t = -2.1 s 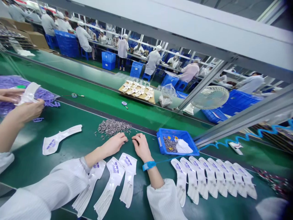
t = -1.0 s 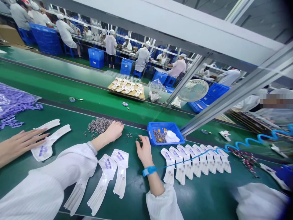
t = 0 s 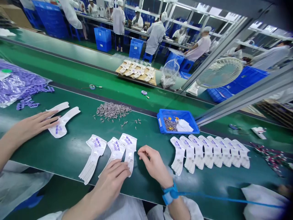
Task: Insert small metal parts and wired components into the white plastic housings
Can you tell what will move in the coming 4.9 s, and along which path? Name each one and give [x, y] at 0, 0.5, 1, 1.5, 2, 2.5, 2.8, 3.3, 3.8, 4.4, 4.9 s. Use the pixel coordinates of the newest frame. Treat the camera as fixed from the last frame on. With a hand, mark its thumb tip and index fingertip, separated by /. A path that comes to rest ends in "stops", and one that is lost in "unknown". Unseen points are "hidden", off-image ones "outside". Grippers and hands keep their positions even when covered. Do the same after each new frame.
white plastic housing with purple insert: [130, 152] [130, 152] [130, 152] [130, 152] [130, 152] [130, 152] [130, 152] [130, 152] [130, 152] [144, 153] [169, 152]
white plastic housing with purple insert: [116, 153] [116, 153] [116, 153] [116, 153] [115, 155] [115, 156] [115, 155] [109, 154] [105, 151] [129, 156] [162, 156]
left hand: [123, 173]/[133, 176] [120, 174]/[132, 175] [120, 170]/[132, 174] [105, 163]/[107, 167] [111, 162]/[111, 169] [113, 162]/[115, 167] [114, 161]/[115, 166] [111, 161]/[113, 166] [110, 161]/[113, 167] [127, 162]/[128, 166] [153, 159]/[158, 160]
right hand: [141, 151]/[139, 156] [129, 157]/[130, 161] [131, 153]/[131, 152] [138, 128]/[135, 129] [146, 137]/[144, 137] [149, 146]/[146, 146] [134, 157]/[134, 161] [114, 167]/[115, 169] [115, 166]/[117, 168] [143, 163]/[141, 155] [167, 160]/[164, 153]

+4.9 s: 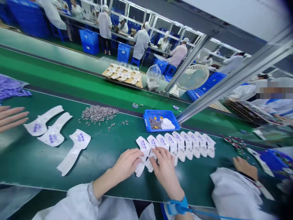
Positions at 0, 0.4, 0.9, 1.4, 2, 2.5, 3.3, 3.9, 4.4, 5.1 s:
white plastic housing with purple insert: [76, 149] [76, 149] [76, 149] [102, 157] [108, 152] [108, 152] [108, 152] [108, 152] [108, 152] [114, 153]
white plastic housing with purple insert: [55, 131] [55, 131] [54, 122] [69, 139] [91, 169] stops
white plastic housing with purple insert: [42, 122] [42, 122] [34, 123] [51, 137] [74, 165] stops
left hand: [139, 157]/[143, 157] [80, 138]/[80, 130] [65, 121]/[61, 114] [63, 146]/[80, 137] [98, 146]/[109, 146] [95, 119]/[100, 121] [107, 124]/[109, 125] [99, 115]/[100, 118] [90, 135]/[92, 134] [113, 157]/[113, 161]
right hand: [152, 156]/[149, 150] [110, 128]/[105, 124] [96, 128]/[94, 125] [111, 143]/[105, 141] [113, 129]/[110, 127] [126, 118]/[119, 116] [121, 119]/[116, 119] [119, 114]/[116, 115] [120, 127]/[120, 131] [127, 162]/[126, 165]

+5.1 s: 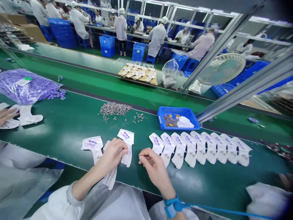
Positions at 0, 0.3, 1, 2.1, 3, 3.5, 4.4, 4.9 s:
white plastic housing with purple insert: [128, 145] [129, 144] [128, 143] [121, 141] [119, 138] [124, 141] [134, 141] [134, 141]
left hand: [127, 149]/[127, 152] [127, 148]/[127, 152] [127, 147]/[127, 152] [126, 148]/[128, 152] [123, 151]/[128, 147] [112, 155]/[113, 141] [123, 125]/[128, 126] [132, 120]/[137, 117]
right hand: [140, 155]/[139, 158] [134, 155]/[133, 155] [136, 153]/[135, 156] [130, 149]/[131, 153] [132, 148]/[130, 152] [135, 148]/[134, 154] [145, 116]/[140, 114] [147, 118]/[140, 114]

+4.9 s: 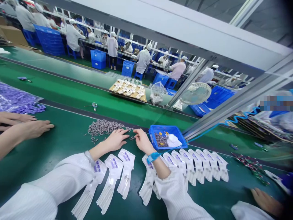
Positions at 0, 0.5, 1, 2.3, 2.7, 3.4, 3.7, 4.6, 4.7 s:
left hand: [123, 139]/[129, 136] [121, 155]/[122, 153] [122, 136]/[126, 138] [116, 139]/[120, 139] [116, 143]/[121, 139] [118, 141]/[121, 143] [147, 130]/[149, 130] [119, 136]/[120, 139] [119, 137]/[119, 141]
right hand: [139, 138]/[133, 134] [128, 148]/[130, 144] [135, 134]/[131, 130] [137, 138]/[130, 136] [129, 148]/[129, 142] [157, 128]/[155, 128] [163, 121]/[160, 122] [132, 131]/[130, 131] [131, 131]/[130, 130]

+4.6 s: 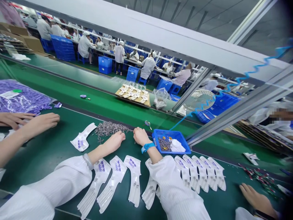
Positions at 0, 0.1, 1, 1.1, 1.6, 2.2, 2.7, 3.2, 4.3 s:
white plastic housing with purple insert: [115, 180] [115, 180] [115, 180] [115, 180] [118, 179] [121, 178] stops
left hand: [124, 137]/[124, 140] [123, 138]/[124, 142] [118, 190]/[120, 195] [119, 204]/[123, 209] [117, 209]/[124, 215] [110, 205]/[117, 207] [101, 190]/[105, 190] [94, 182]/[98, 181] [99, 187]/[101, 194]
right hand: [135, 133]/[134, 133] [135, 133]/[134, 132] [130, 184]/[131, 187] [126, 189]/[127, 192] [125, 189]/[125, 191] [124, 170]/[124, 170] [124, 137]/[119, 135] [123, 135]/[120, 135] [123, 144]/[120, 145]

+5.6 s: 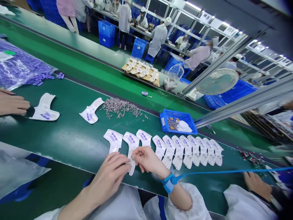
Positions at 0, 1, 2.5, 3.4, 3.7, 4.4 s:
left hand: [123, 166]/[131, 166] [127, 169]/[137, 168] [104, 139]/[108, 137] [112, 143]/[113, 139] [110, 151]/[113, 147] [106, 159]/[112, 155]
right hand: [132, 157]/[133, 159] [133, 153]/[133, 154] [128, 116]/[126, 115] [115, 140]/[113, 143] [113, 149]/[113, 153] [112, 152]/[114, 157]

